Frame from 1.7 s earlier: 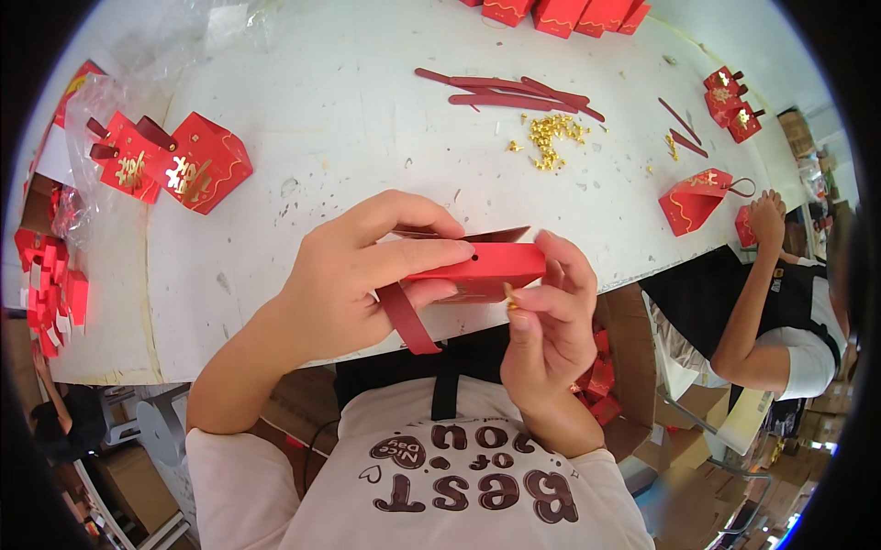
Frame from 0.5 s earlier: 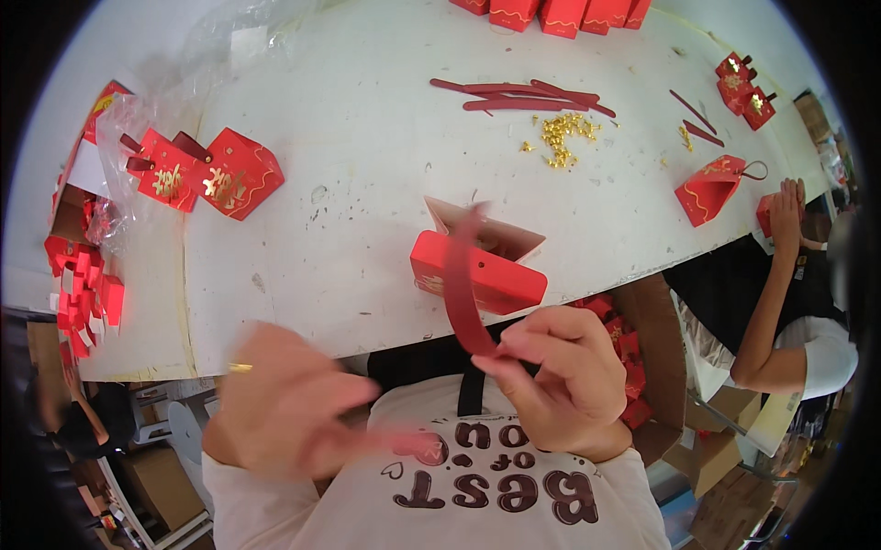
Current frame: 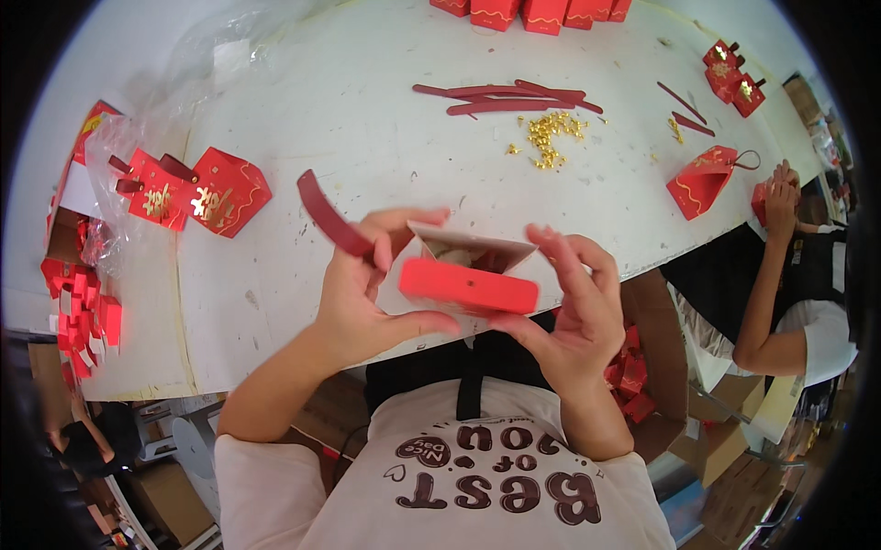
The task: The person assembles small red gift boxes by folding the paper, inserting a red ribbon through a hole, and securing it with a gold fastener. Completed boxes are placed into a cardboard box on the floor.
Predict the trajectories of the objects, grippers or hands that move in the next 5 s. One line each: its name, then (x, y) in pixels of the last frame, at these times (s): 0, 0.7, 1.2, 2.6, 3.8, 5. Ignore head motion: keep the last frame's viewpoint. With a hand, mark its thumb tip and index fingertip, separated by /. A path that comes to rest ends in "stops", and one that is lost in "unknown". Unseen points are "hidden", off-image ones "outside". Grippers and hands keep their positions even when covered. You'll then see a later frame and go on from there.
red gift box with gold character: (469, 275) (475, 283) (484, 287) (477, 249) (478, 239) (489, 234)
dark red ribbon strip: (330, 220) (362, 332) (376, 337) (474, 129) (497, 118) (472, 191)
small gold fastener: hidden (576, 261) hidden (484, 126) (575, 198) (474, 239)
left hand: (447, 313)/(379, 263) (441, 271)/(458, 257) (456, 277)/(474, 263) (451, 235)/(459, 221) (445, 230)/(450, 215) (450, 252)/(463, 246)
right hand: (494, 312)/(551, 239) (532, 283)/(562, 245) (486, 333)/(492, 312) (479, 135)/(485, 119) (552, 205)/(560, 182) (485, 252)/(489, 239)

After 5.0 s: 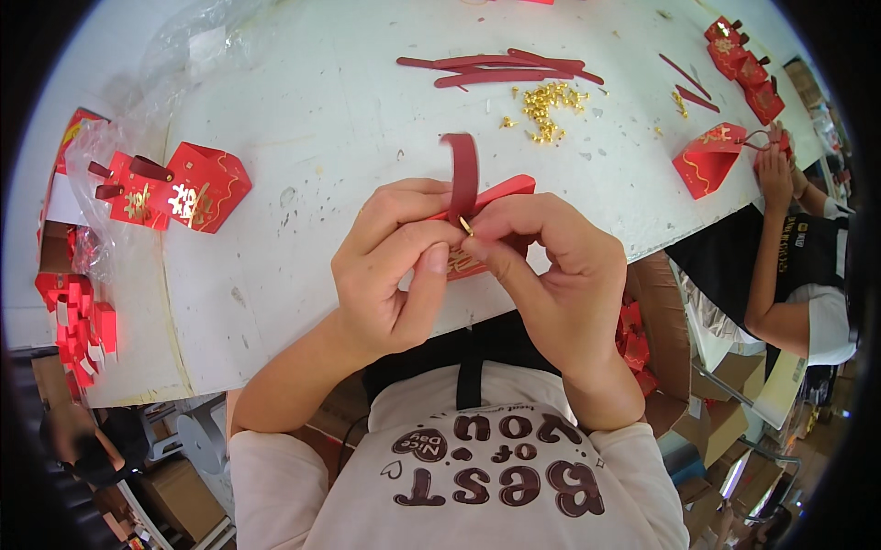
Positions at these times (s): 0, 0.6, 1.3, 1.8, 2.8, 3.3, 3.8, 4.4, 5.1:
red gift box with gold character: (485, 220) (465, 214) (484, 208) (474, 223) (478, 228) (485, 227) (489, 234) (500, 254) (497, 270)
dark red ribbon strip: (464, 172) (441, 180) (446, 156) (454, 347) (460, 338) (471, 342) (483, 346) (489, 337) (524, 346)
small gold fastener: (467, 227) (460, 225) (460, 237) (473, 251) (468, 271) (466, 281) (494, 265) (493, 277) (509, 287)
left hand: (441, 241)/(456, 234) (450, 221)/(419, 169) (434, 229)/(445, 220) (442, 270)/(456, 259) (452, 277)/(466, 261) (454, 295)/(464, 279) (451, 267)/(464, 240) (472, 281)/(482, 246) (458, 288)/(475, 252)
right hand: (481, 241)/(484, 226) (467, 247)/(477, 234) (462, 256)/(476, 239) (473, 281)/(485, 265) (487, 296)/(480, 267) (477, 303)/(484, 291) (493, 291)/(502, 270) (494, 289)/(504, 279) (517, 299)/(525, 284)

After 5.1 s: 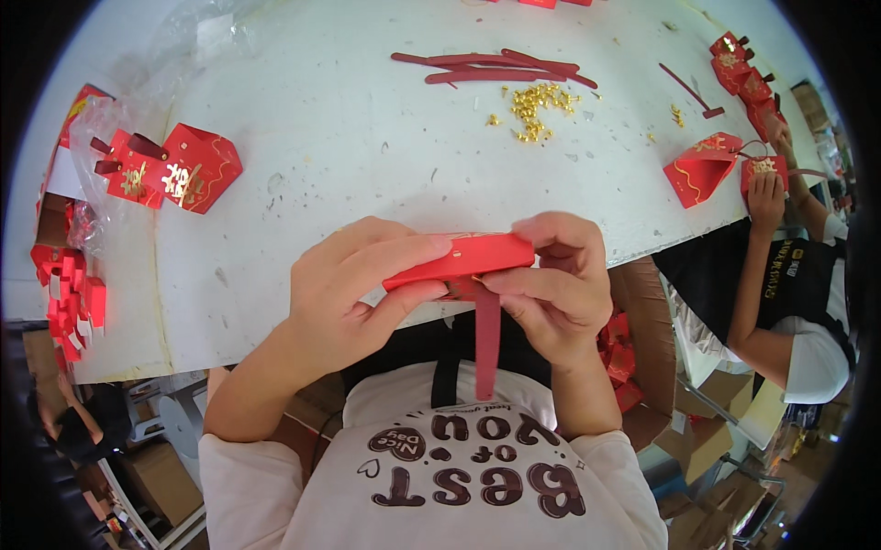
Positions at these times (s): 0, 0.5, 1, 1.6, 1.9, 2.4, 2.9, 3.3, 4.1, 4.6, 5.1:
red gift box with gold character: (464, 261) (463, 263) (472, 256) (476, 258) (476, 258) (476, 259) (480, 260) (484, 265) (493, 270) (497, 271) (483, 283)
dark red ribbon strip: (487, 341) (465, 359) (432, 347) (428, 361) (425, 356) (433, 360) (435, 361) (435, 361) (450, 365) (472, 357) (499, 379)
small gold fastener: (476, 279) (481, 274) (474, 273) (472, 288) (472, 289) (474, 291) (476, 292) (478, 297) (484, 306) hidden hidden
left hand: (426, 277)/(441, 242) (438, 262)/(442, 244) (450, 272)/(452, 250) (451, 284)/(452, 263) (453, 290)/(452, 266) (452, 294)/(454, 271) (448, 291)/(460, 260) (450, 299)/(463, 276) (460, 305)/(470, 284) (467, 303)/(473, 289) (467, 327)/(480, 311)
right hand: (485, 293)/(491, 277) (484, 296)/(495, 279) (476, 291)/(488, 277) (473, 302)/(486, 293) (472, 306)/(485, 296) (476, 312)/(486, 299) (472, 309)/(483, 297) (468, 313)/(482, 308) (468, 318)/(484, 312) (477, 314)/(486, 310) (489, 333)/(506, 289)

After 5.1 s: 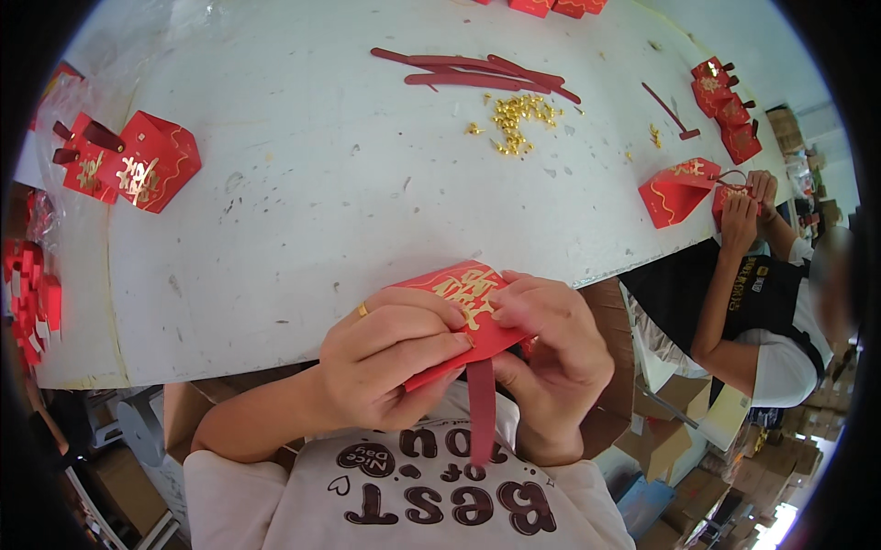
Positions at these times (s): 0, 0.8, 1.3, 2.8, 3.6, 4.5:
red gift box with gold character: (464, 308) (471, 311) (459, 304) (439, 306) (446, 304) (454, 301)
dark red ribbon strip: (482, 408) (430, 400) (522, 393) (500, 381) (492, 390) (468, 360)
left hand: (445, 352)/(462, 338) (451, 339)/(455, 329) (463, 342)/(463, 331) (457, 398)/(464, 368) (445, 363)/(462, 362) (451, 324)/(438, 282)
right hand: (469, 359)/(491, 318) (503, 373)/(483, 399) (523, 387)/(513, 355) (518, 369)/(486, 342) (518, 372)/(502, 361) (488, 334)/(498, 280)

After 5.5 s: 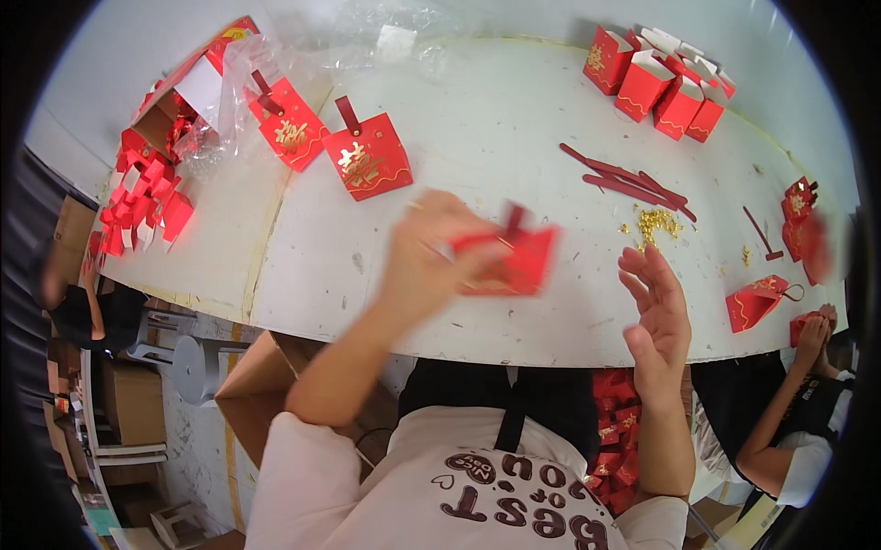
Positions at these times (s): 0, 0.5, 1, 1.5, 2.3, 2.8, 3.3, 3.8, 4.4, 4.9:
red gift box with gold character: (505, 261) (393, 140) (287, 127) (327, 119) stops
dark red ribbon strip: (515, 221) (372, 101) hidden hidden (308, 83) stops
red gift box with loop handle: (756, 302) (756, 302) (756, 302) (756, 302) (724, 266) (617, 276) (568, 240) (571, 258) (578, 256) (588, 259)
red gift box with loop handle: (368, 157) (351, 123) (333, 82) stops
left hand: (498, 255)/(496, 238) (424, 163)/(347, 133) (358, 120)/(328, 102) (763, 296)/(761, 264) (697, 318)/(708, 339) (605, 319)/(623, 321) (576, 252)/(589, 206) (553, 243)/(562, 222) (562, 258)/(575, 238) (581, 277)/(592, 238)
right hand: (625, 324)/(646, 250) (574, 330)/(595, 283) (683, 393)/(695, 392) (628, 411)/(640, 412) (636, 420)/(646, 420) (620, 363)/(644, 333) (578, 285)/(600, 243) (633, 280)/(641, 270) (577, 262)/(594, 245) (597, 267)/(609, 256)

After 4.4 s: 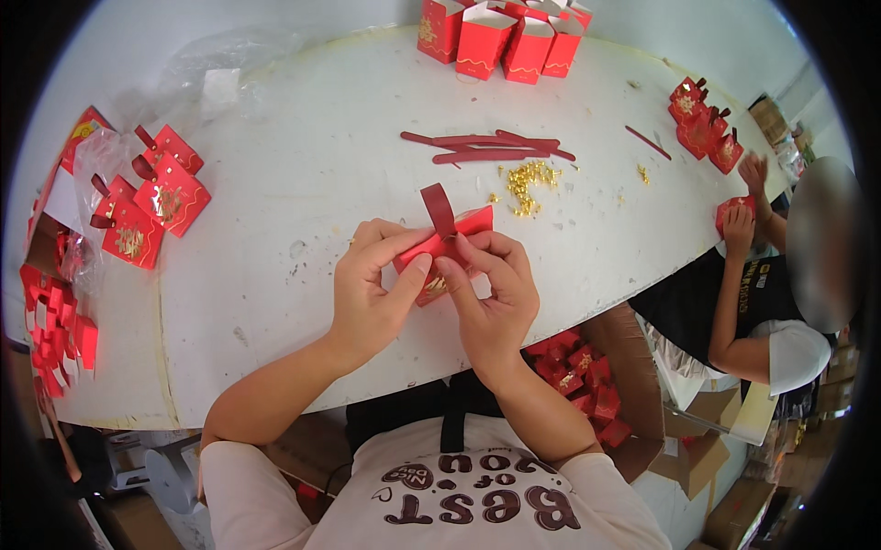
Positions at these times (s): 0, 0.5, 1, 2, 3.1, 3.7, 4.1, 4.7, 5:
red gift box with gold character: (172, 195) (172, 195) (172, 195) (172, 195) (172, 195) (167, 198) (155, 192) (168, 166) hidden
red gift box with loop handle: (443, 253) (452, 253) (445, 256) (454, 260) (400, 212) (229, 185) (229, 185) hidden hidden
left hand: (425, 262)/(432, 237) (453, 275)/(448, 231) (456, 278)/(450, 230) (472, 315)/(482, 286) (377, 227)/(375, 203) (211, 205)/(167, 225) (182, 201)/(144, 228) (209, 144)/(165, 156) (474, 264)/(468, 189)
right hand: (444, 260)/(456, 236) (468, 256)/(478, 240) (481, 247)/(482, 236) (508, 251)/(496, 238) (412, 315)/(420, 243) (434, 319)/(435, 263) (429, 324)/(430, 271) (586, 385)/(600, 376) (546, 421)/(554, 425)

